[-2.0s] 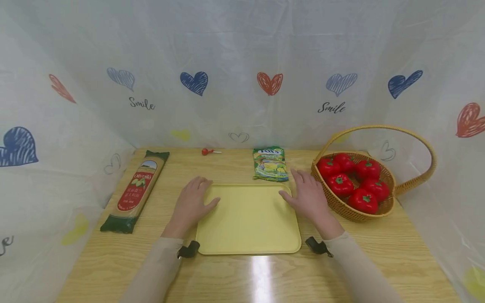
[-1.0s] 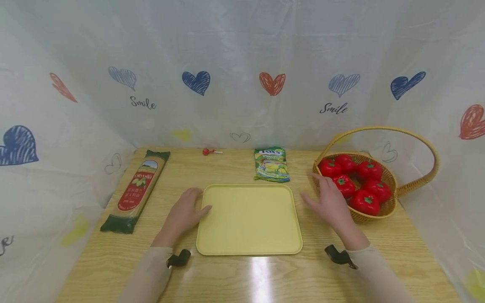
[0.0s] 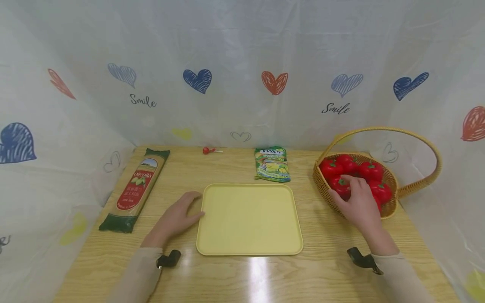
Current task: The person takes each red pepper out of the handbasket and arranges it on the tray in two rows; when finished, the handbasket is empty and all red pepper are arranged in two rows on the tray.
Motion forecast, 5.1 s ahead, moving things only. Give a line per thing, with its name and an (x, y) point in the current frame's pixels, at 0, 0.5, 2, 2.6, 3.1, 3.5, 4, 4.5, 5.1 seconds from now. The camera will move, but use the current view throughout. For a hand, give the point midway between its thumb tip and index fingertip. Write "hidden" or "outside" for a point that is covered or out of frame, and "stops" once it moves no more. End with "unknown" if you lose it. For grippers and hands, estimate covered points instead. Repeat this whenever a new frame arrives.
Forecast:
red bell pepper: (342, 187) (342, 187) (343, 186) (341, 185) (343, 183) (344, 182) (342, 180) (339, 180) (333, 182)
right hand: (337, 186) (341, 186) (341, 184) (341, 183) (342, 180) (342, 178) (342, 176) (338, 176) (331, 179)

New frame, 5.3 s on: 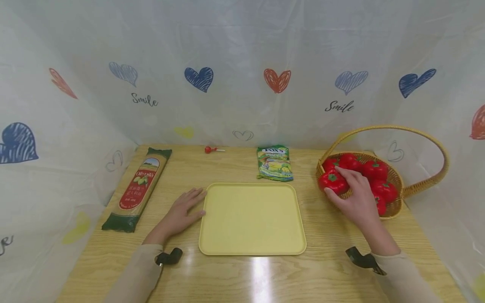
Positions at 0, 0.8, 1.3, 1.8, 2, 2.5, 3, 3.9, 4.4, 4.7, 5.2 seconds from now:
red bell pepper: (333, 182) (319, 186) (312, 187) (305, 188) (301, 188) (293, 190) (284, 192) (272, 194) (262, 195) (256, 195) (248, 194)
right hand: (331, 180) (316, 184) (309, 185) (301, 187) (298, 187) (288, 190) (279, 191) (266, 193) (256, 195) (250, 195) (242, 194)

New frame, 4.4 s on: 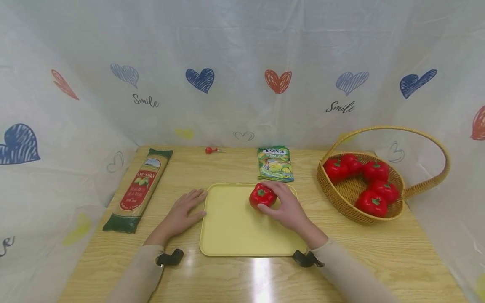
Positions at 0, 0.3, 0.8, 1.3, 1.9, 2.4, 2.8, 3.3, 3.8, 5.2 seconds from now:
red bell pepper: (263, 196) (257, 196) (249, 195) (244, 193) (236, 191) (229, 189) (225, 187) stops
right hand: (257, 196) (251, 196) (243, 195) (237, 193) (230, 191) (223, 189) (218, 186) stops

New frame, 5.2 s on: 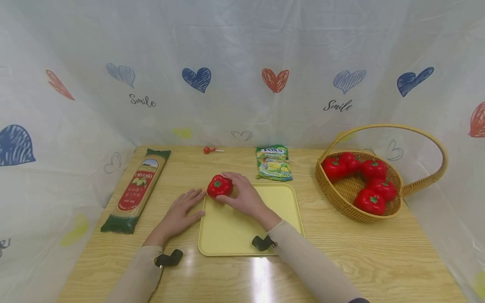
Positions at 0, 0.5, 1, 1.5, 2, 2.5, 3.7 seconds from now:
right hand: (216, 186) (223, 185) (232, 184) (241, 187) (254, 189) (267, 188) (292, 189)

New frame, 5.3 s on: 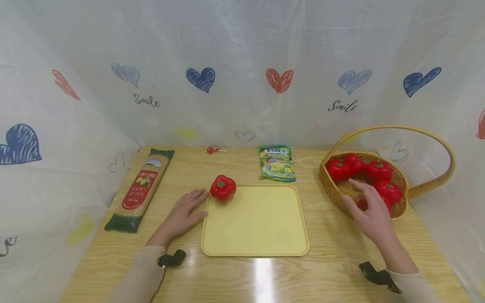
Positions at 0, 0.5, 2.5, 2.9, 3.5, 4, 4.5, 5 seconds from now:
red bell pepper: (374, 203) (374, 203) (363, 198) (362, 197) (363, 198) (363, 197) (364, 195) (365, 193)
right hand: (346, 191) (366, 191) (360, 193) (357, 193) (359, 193) (360, 192) (362, 189) (361, 186)

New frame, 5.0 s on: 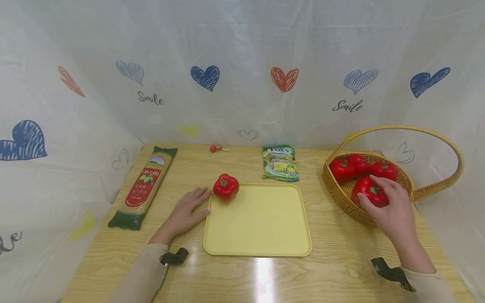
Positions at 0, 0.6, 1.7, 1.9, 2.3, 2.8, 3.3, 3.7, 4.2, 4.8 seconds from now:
red bell pepper: (370, 194) (363, 193) (340, 199) (334, 200) (327, 200) (319, 201) (311, 200) (303, 197) (292, 194) (279, 192)
right hand: (366, 187) (357, 188) (334, 196) (329, 198) (321, 198) (313, 199) (305, 197) (296, 195) (284, 192) (271, 189)

